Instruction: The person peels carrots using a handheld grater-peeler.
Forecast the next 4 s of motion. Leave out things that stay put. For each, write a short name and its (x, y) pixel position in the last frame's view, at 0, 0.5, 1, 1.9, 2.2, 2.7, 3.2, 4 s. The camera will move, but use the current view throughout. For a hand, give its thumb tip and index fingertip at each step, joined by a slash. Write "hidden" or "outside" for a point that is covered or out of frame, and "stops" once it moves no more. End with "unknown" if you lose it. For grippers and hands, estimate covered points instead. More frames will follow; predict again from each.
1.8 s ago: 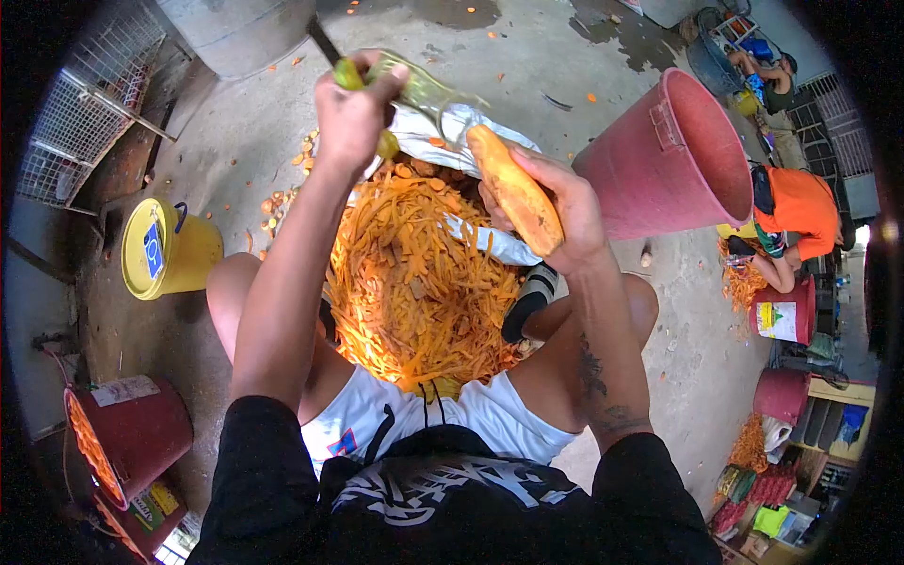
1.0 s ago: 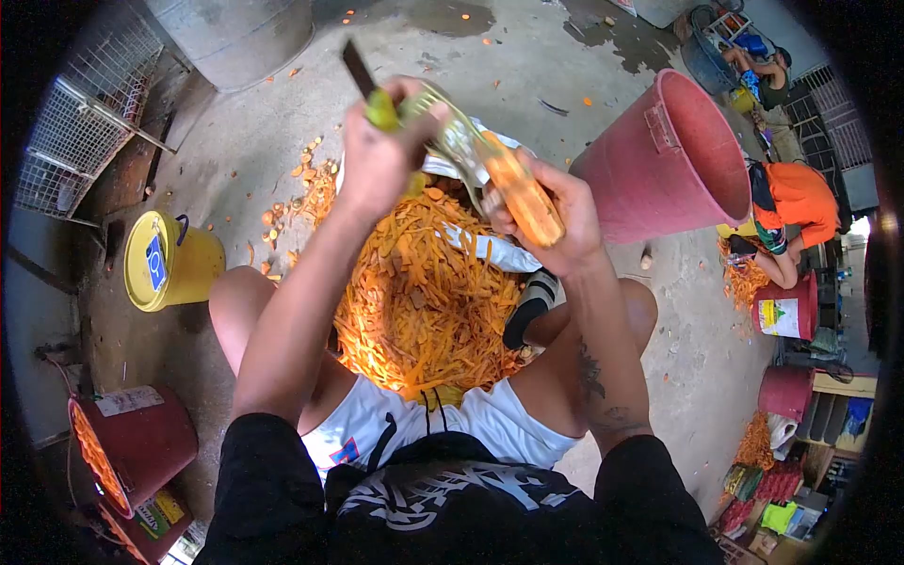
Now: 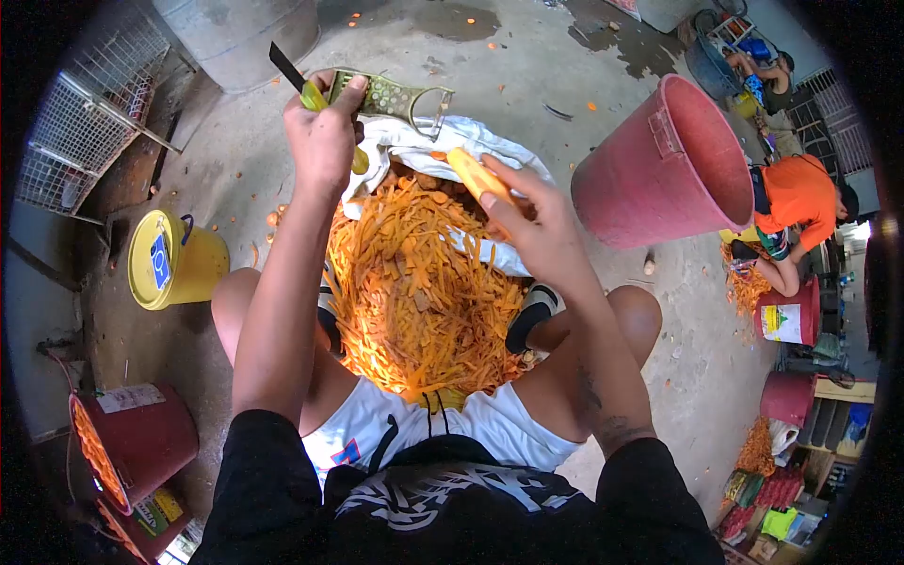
green grater-peeler: (393, 99) (437, 216) hidden hidden (411, 207) (453, 225) (372, 215) (311, 164)
green-handled knife: (304, 88) (454, 153) (476, 168) (482, 184) (433, 137) (461, 158) (373, 147) (308, 112)
slender carrot: (482, 182) (518, 172) (505, 177) (506, 175) (503, 176) (508, 172) (710, 153) hidden
left hand: (362, 80)/(357, 81) (425, 175)/(429, 158) (447, 183)/(443, 159) (448, 194)/(438, 172) (414, 162)/(406, 150) (439, 171)/(432, 161) (366, 169)/(363, 157) (299, 134)/(296, 128)
right hand: (487, 199)/(490, 163) (522, 180)/(508, 170) (502, 206)/(501, 191) (495, 209)/(484, 176) (498, 211)/(496, 183) (507, 208)/(511, 185) (717, 135)/(705, 128) (429, 163)/(446, 158)

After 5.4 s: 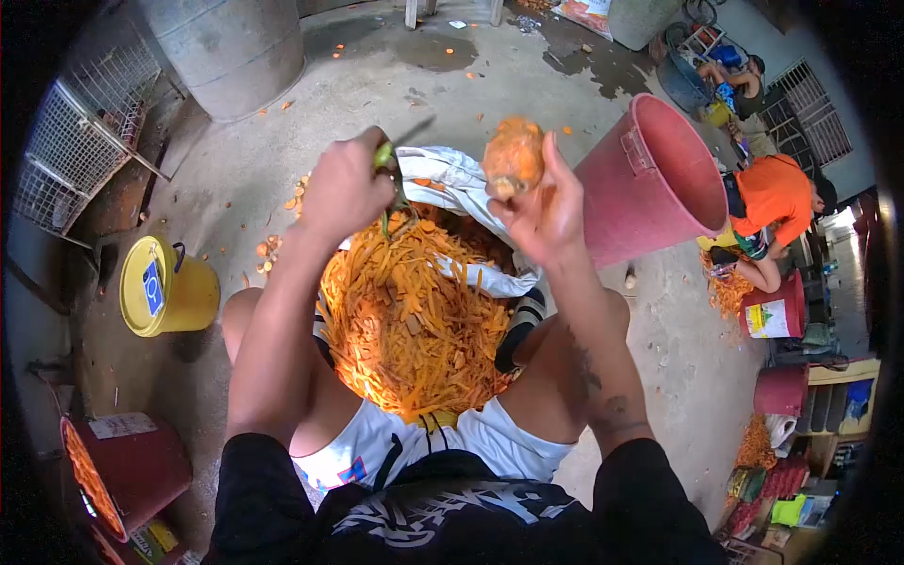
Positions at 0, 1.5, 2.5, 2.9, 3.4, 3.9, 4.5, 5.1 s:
green grater-peeler: (394, 205) (484, 196) (459, 182) (487, 204) (417, 159) (434, 163) (411, 158) (421, 162)
green-handled knife: (391, 145) (416, 158) (397, 148) (414, 166) (351, 127) (370, 140) (344, 131) (352, 133)
short thick carrot: (513, 157) (517, 210) (501, 221) (509, 215) (501, 222) (508, 211) (505, 215) (502, 217)
left hand: (381, 166)/(381, 157) (474, 167)/(468, 164) (449, 155)/(446, 157) (473, 169)/(466, 165) (400, 137)/(398, 140) (418, 142)/(418, 146) (394, 131)/(392, 136) (401, 140)/(399, 143)
right hand: (551, 138)/(509, 137) (532, 183)/(500, 190) (521, 184)/(492, 188) (524, 181)/(499, 181) (524, 182)/(488, 188) (528, 183)/(486, 186) (523, 184)/(486, 189) (517, 186)/(479, 201)

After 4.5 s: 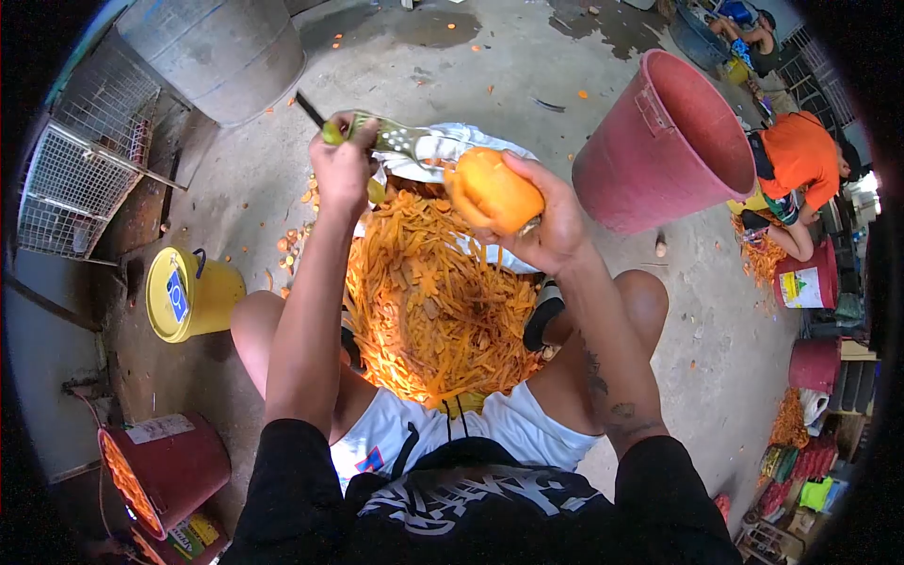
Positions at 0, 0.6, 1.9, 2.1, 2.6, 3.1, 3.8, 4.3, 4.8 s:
green grater-peeler: (397, 141) (408, 144) (468, 180) (398, 140) (469, 180) (406, 147) (399, 141) (414, 140) (423, 153)
green-handled knife: (323, 124) (331, 125) (380, 156) (328, 134) (383, 166) (331, 129) (327, 131) (343, 128) (348, 130)
short thick carrot: (499, 191) (495, 193) (505, 191) (497, 193) (507, 189) (501, 198) (497, 196) (516, 182) (500, 198)
left hand: (375, 115)/(375, 121) (383, 124)/(383, 127) (443, 149)/(436, 144) (374, 127)/(377, 129) (443, 147)/(437, 144) (384, 127)/(384, 128) (378, 125)/(374, 130) (393, 122)/(390, 124) (406, 131)/(403, 135)
right hand: (515, 154)/(476, 164) (508, 157)/(469, 178) (521, 149)/(482, 161) (509, 157)/(467, 179) (524, 145)/(480, 154) (515, 163)/(477, 172) (512, 161)/(467, 176) (532, 152)/(496, 166) (514, 162)/(482, 164)

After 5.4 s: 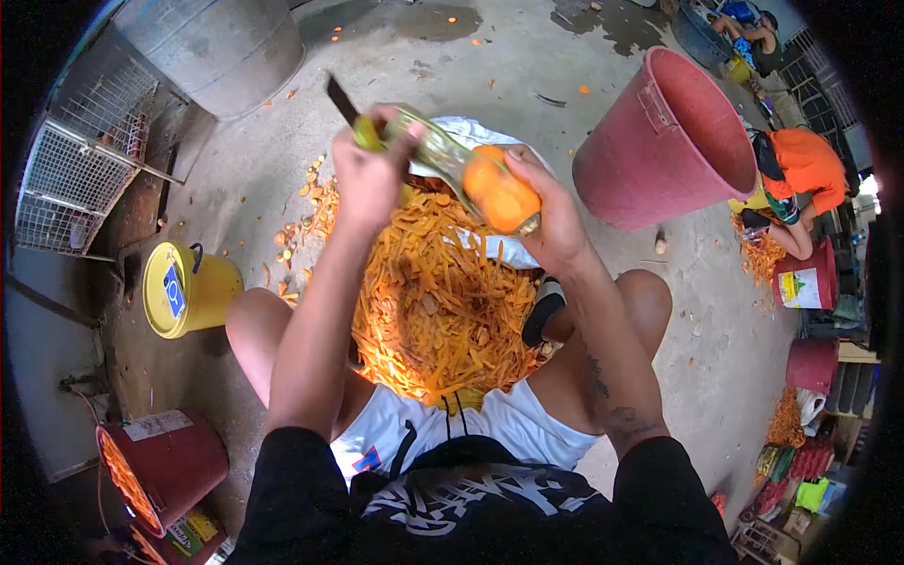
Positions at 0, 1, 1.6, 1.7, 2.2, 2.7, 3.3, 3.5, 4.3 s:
green grater-peeler: (441, 153) (439, 157) (440, 154) (465, 171) (395, 133) (467, 170) (464, 168) (405, 135) (400, 134)
green-handled knife: (357, 123) (353, 131) (360, 141) (370, 146) (316, 123) (374, 152) (379, 151) (326, 120) (323, 130)
left hand: (418, 125)/(415, 130) (416, 133)/(409, 131) (418, 136)/(412, 136) (438, 142)/(432, 138) (368, 113)/(370, 117) (434, 136)/(430, 134) (424, 133)/(415, 138) (381, 112)/(380, 119) (376, 122)/(376, 128)
right hand: (516, 153)/(493, 156) (514, 154)/(480, 158) (519, 153)/(483, 166) (522, 147)/(485, 158) (514, 155)/(473, 164) stops

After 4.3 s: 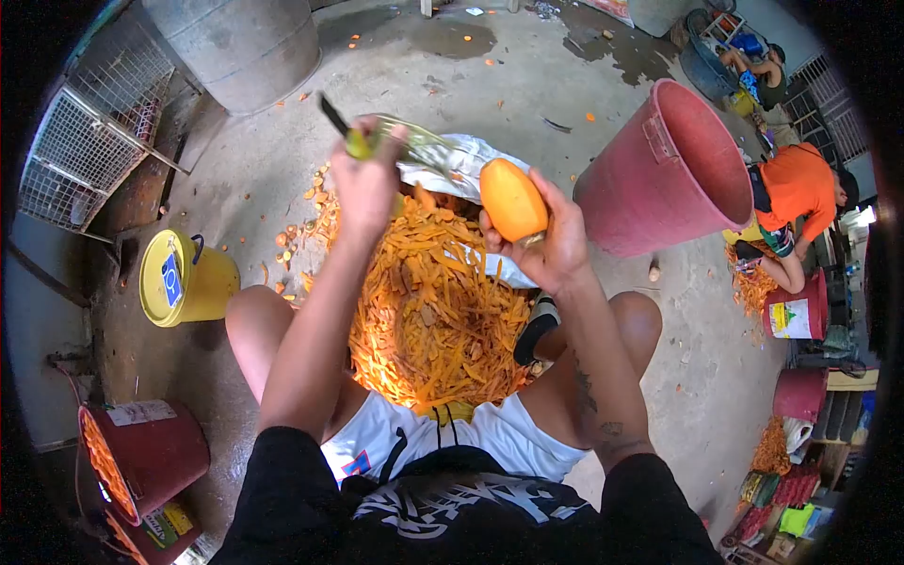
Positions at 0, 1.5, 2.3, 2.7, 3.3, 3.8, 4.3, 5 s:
green grater-peeler: (421, 147) (457, 281) (363, 212) (338, 207) (316, 187) (307, 227) (275, 201) (322, 148)
green-handled knife: (349, 134) (477, 214) (369, 152) (342, 155) (319, 144) (302, 177) (271, 157) (286, 121)
short thick carrot: (513, 201) (508, 211) (658, 155) hidden hidden hidden hidden hidden
left hand: (400, 133)/(399, 139) (442, 234)/(445, 209) (360, 166)/(354, 157) (329, 173)/(329, 167) (310, 158)/(308, 155) (295, 191)/(294, 185) (262, 174)/(260, 166) (304, 127)/(299, 124)
right hand: (535, 170)/(493, 180) (532, 192)/(496, 195) (679, 145)/(648, 129) (530, 146)/(520, 150) (397, 235)/(408, 214) (409, 338)/(408, 309) (430, 209)/(436, 202) (447, 169)/(438, 173)

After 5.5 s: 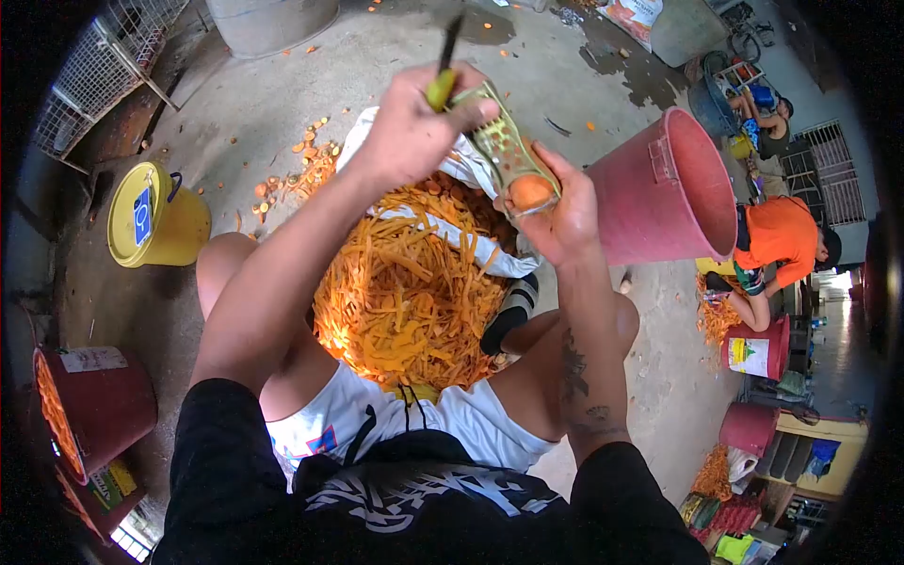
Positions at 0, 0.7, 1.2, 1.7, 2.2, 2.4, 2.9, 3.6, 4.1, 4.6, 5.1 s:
green grater-peeler: (501, 144) (428, 77) (492, 129) (479, 125) (398, 70) (512, 178) (509, 177) (422, 84) (476, 147) (521, 191) (504, 173)
green-handled knife: (445, 73) (353, 47) (413, 77) (387, 68) (313, 51) (434, 129) (426, 123) (338, 68) (385, 102) (427, 153) (398, 113)
long large carrot: (527, 181) (533, 162) (544, 170) (532, 181) (523, 177) (531, 175) (530, 178) (524, 180) (527, 187) (534, 180) (531, 187)
left hand: (485, 93)/(474, 98) (402, 54)/(399, 60) (477, 94)/(471, 98) (461, 84)/(452, 87) (375, 43)/(371, 50) (507, 143)/(498, 131) (497, 133)/(485, 127) (399, 55)/(399, 58) (457, 106)/(449, 110) (507, 156)/(499, 144) (480, 128)/(471, 116)
right hand: (545, 143)/(504, 141) (564, 149)/(515, 146) (572, 155)/(528, 147) (562, 163)/(512, 158) (558, 169)/(507, 167) (559, 157)/(511, 154) (551, 165)/(510, 143) (564, 185)/(508, 156) (548, 174)/(494, 153) (559, 171)/(516, 150) (560, 169)/(519, 145)

